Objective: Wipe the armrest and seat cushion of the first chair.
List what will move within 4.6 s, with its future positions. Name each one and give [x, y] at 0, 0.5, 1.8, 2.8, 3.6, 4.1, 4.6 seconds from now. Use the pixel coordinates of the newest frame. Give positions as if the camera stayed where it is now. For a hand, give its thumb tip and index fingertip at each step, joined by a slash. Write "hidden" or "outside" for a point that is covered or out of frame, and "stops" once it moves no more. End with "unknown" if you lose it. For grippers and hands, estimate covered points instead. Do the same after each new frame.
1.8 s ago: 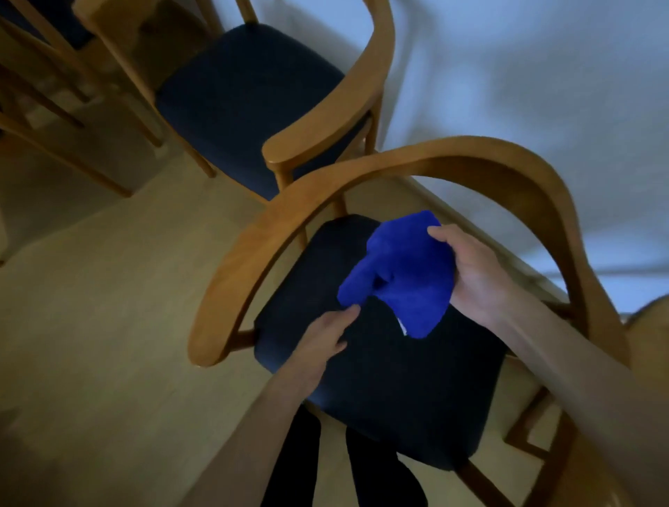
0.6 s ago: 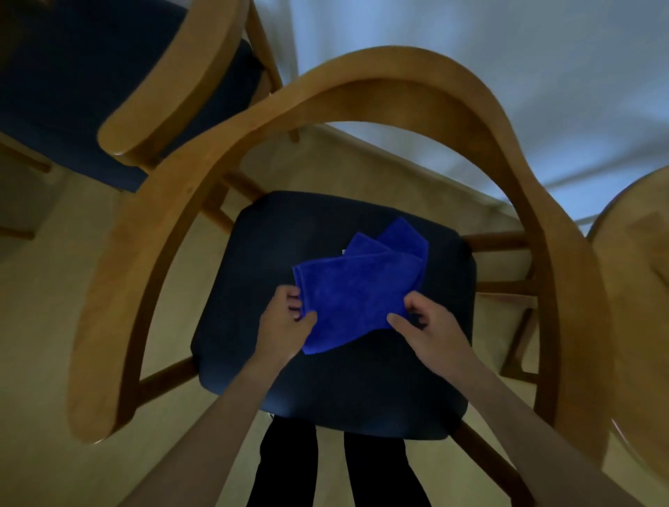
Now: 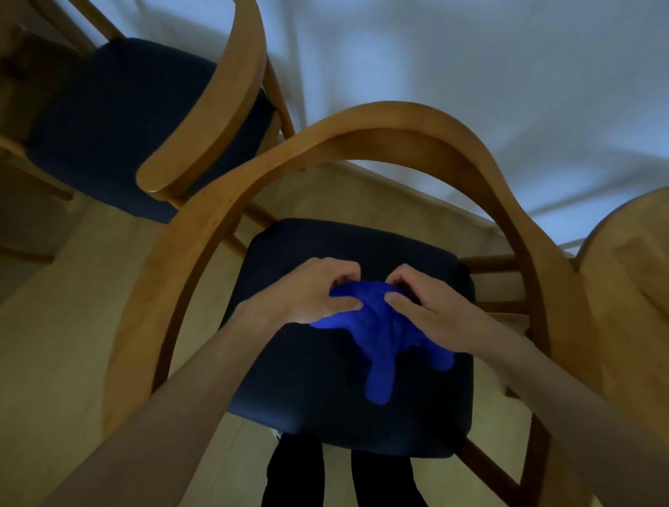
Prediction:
blue cleaning cloth: [378, 326] [373, 246] [375, 344] [387, 317] [379, 316] [383, 326] [381, 231]
left hand: [363, 303]/[358, 297] [328, 226]/[331, 211] [372, 323]/[368, 310] [355, 335]/[352, 325] [369, 330]/[384, 275] [367, 339]/[381, 305] [365, 238]/[371, 215]
right hand: [382, 298]/[381, 293] [426, 232]/[424, 218] [385, 384]/[390, 380] [414, 346]/[418, 343] [383, 331]/[385, 293] [392, 346]/[394, 311] [398, 253]/[393, 209]

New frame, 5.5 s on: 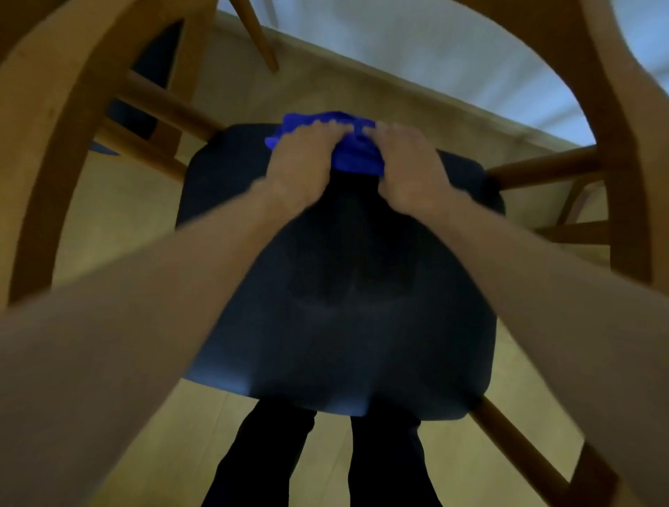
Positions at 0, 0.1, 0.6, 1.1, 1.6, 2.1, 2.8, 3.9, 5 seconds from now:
blue cleaning cloth: [348, 144] [347, 176] [318, 174] [267, 260] [241, 133] [214, 278] [211, 292] [184, 179] [390, 205]
left hand: [327, 149]/[345, 131] [321, 188]/[336, 178] [279, 190]/[301, 154] [248, 303]/[264, 269] [208, 158]/[217, 115] [202, 331]/[206, 279] [208, 326]/[202, 276] [169, 224]/[154, 173] [360, 234]/[386, 202]
right hand: [386, 173]/[373, 132] [383, 209]/[364, 166] [358, 192]/[334, 154] [303, 299]/[278, 254] [273, 149]/[247, 100] [248, 297]/[222, 253] [247, 305]/[211, 271] [233, 182]/[190, 137] [434, 257]/[416, 197]

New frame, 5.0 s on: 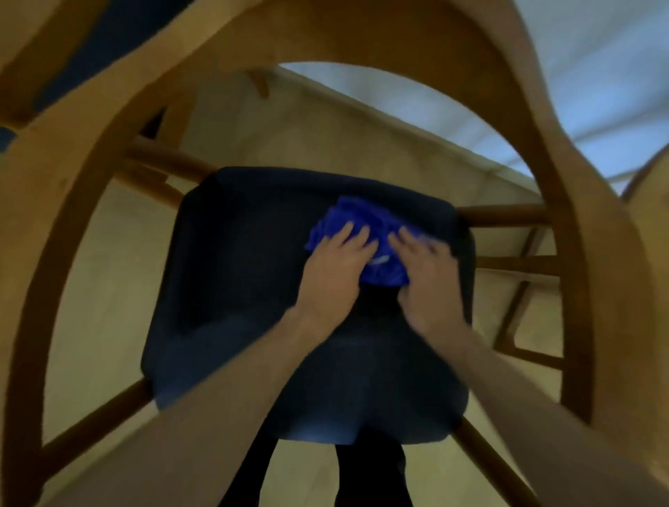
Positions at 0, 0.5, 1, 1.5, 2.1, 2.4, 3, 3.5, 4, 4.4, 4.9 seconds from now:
blue cleaning cloth: [374, 240] [408, 183] [409, 286] [419, 212] [431, 191] [351, 181] [289, 208] [443, 223] [481, 241] [450, 309] [468, 239]
left hand: [347, 267]/[370, 237] [370, 203]/[396, 167] [389, 298]/[402, 296] [387, 224]/[409, 205] [404, 176]/[428, 175] [333, 169]/[344, 167] [264, 236]/[276, 220] [427, 236]/[452, 223] [456, 247]/[478, 234] [425, 326]/[456, 316] [451, 239]/[477, 224]
right hand: [412, 288]/[398, 233] [437, 218]/[432, 169] [431, 307]/[422, 279] [438, 260]/[442, 214] [446, 223]/[464, 177] [371, 200]/[367, 183] [328, 225]/[301, 194] [461, 278]/[466, 241] [499, 267]/[504, 248] [465, 344]/[474, 318] [481, 280]/[490, 245]

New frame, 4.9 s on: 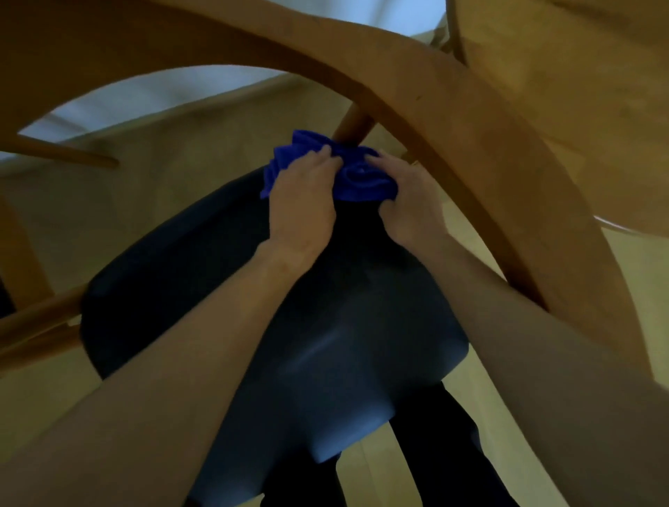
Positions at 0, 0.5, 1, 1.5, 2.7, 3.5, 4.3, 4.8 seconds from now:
blue cleaning cloth: [343, 170] [391, 279] [389, 291] [437, 263] [241, 374] [174, 450] [182, 468] [146, 473]
left hand: [324, 185]/[337, 151] [360, 305]/[381, 269] [355, 314]/[380, 293] [431, 255]/[449, 243] [199, 406]/[224, 356] [198, 498]/[145, 465] [220, 494]/[172, 477] outside/[123, 498]
right hand: [386, 198]/[371, 158] [429, 302]/[417, 256] [405, 358]/[410, 307] [457, 317]/[459, 266] [312, 394]/[275, 349] [206, 416]/[165, 420] [190, 421]/[182, 458] [140, 456]/[141, 477]

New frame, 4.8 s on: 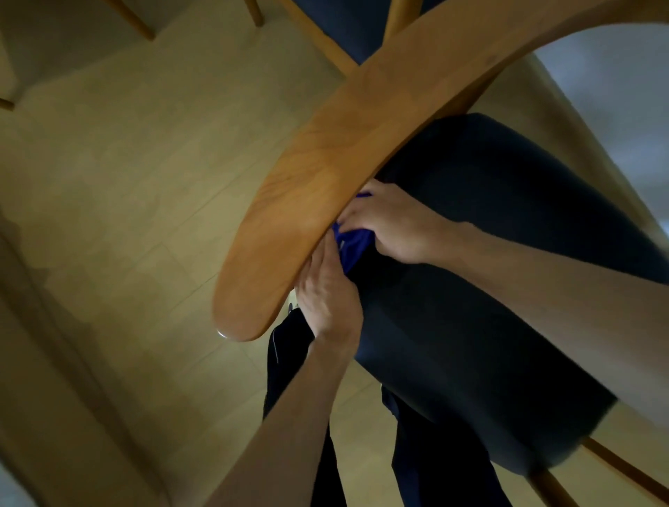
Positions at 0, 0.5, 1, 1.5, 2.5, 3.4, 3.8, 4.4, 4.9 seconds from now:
blue cleaning cloth: [353, 240] [394, 285] [356, 274] [385, 363] [408, 374] [307, 323] [364, 363] [355, 313] [439, 390]
left hand: [328, 274]/[323, 228] [371, 335]/[368, 274] [336, 326]/[345, 275] [397, 388]/[361, 324] [411, 425]/[385, 370] [306, 366]/[280, 326] [363, 409]/[345, 368] [348, 361]/[343, 313] [416, 447]/[411, 392]
right hand: [372, 231]/[347, 237] [436, 268]/[392, 266] [395, 279]/[364, 241] [422, 342]/[385, 358] [454, 356]/[405, 345] [356, 300]/[309, 293] [397, 342]/[353, 340] [410, 298]/[371, 285] [485, 377]/[435, 360]

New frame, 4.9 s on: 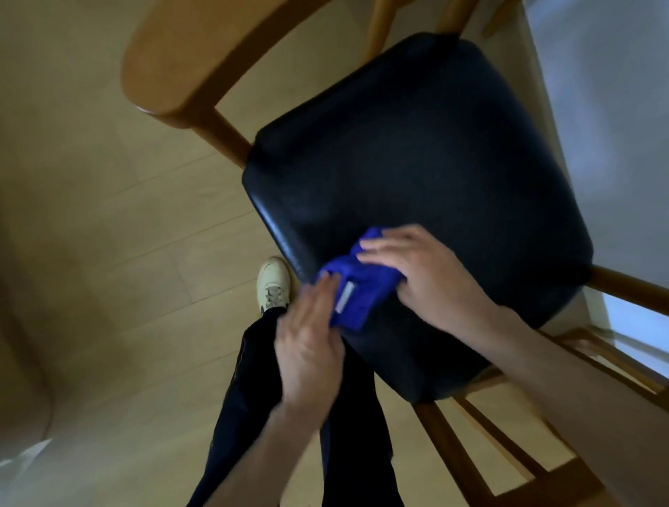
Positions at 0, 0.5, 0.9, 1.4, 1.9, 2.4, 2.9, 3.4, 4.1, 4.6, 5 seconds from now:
blue cleaning cloth: [358, 282] [380, 342] [325, 226] [393, 358] [415, 198] [439, 256] [504, 180] [481, 311] [424, 385] [374, 370] [437, 410]
left hand: [320, 333]/[330, 277] [365, 397]/[368, 342] [286, 267]/[298, 218] [367, 406]/[385, 371] [391, 216]/[427, 158] [401, 269]/[433, 223] [466, 173]/[510, 158] [460, 274]/[504, 293] [442, 351]/[455, 382] [389, 363]/[386, 384] [454, 407]/[452, 420]
right hand: [404, 278]/[362, 253] [428, 340]/[389, 326] [383, 234]/[351, 204] [434, 364]/[404, 337] [444, 233]/[451, 185] [482, 283]/[466, 244] [509, 242]/[532, 198] [454, 369]/[497, 338] [388, 406]/[428, 407] [321, 374]/[363, 376] [389, 416]/[426, 429]

